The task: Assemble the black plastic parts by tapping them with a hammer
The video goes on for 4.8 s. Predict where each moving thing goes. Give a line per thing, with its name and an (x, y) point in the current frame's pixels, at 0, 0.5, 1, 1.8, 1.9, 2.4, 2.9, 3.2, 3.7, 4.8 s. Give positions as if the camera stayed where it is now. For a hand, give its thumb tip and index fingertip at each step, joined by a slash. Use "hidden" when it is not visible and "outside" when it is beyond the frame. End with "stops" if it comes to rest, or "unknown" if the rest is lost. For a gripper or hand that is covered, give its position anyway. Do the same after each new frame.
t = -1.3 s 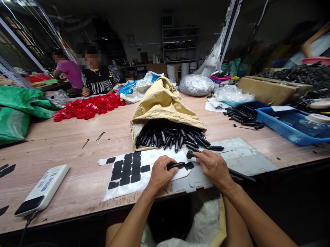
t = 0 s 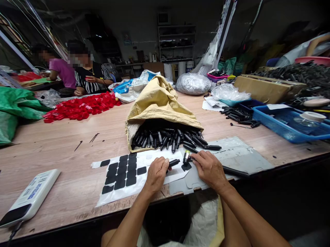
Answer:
small hammer with black handle: (226, 169) (226, 170) (226, 170) (229, 171) (229, 171) (227, 171) (227, 171) (227, 179) (224, 177) (225, 165)
black pen-shaped plastic part: (172, 163) (188, 220) hidden hidden hidden hidden hidden hidden hidden hidden
left hand: (168, 158)/(170, 171) (185, 215)/(186, 219) (181, 236)/(184, 230) (191, 152)/(192, 153) (188, 151)/(189, 152) (169, 167)/(171, 163) (175, 165)/(175, 162) (174, 166)/(175, 162) (174, 167)/(175, 163) (170, 156)/(173, 166)
right hand: (196, 160)/(191, 155) (195, 160)/(191, 155) (196, 162)/(191, 157) (198, 166)/(193, 163) (198, 166)/(193, 163) (197, 167)/(193, 163) (196, 163)/(192, 160) (191, 159)/(185, 154) (188, 159)/(182, 155) (195, 158)/(191, 154)

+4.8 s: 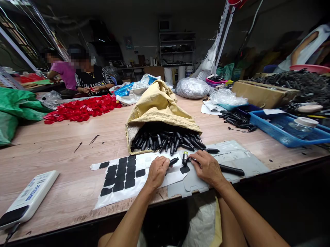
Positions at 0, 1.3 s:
left hand: (168, 158)/(171, 169) (155, 144)/(163, 140)

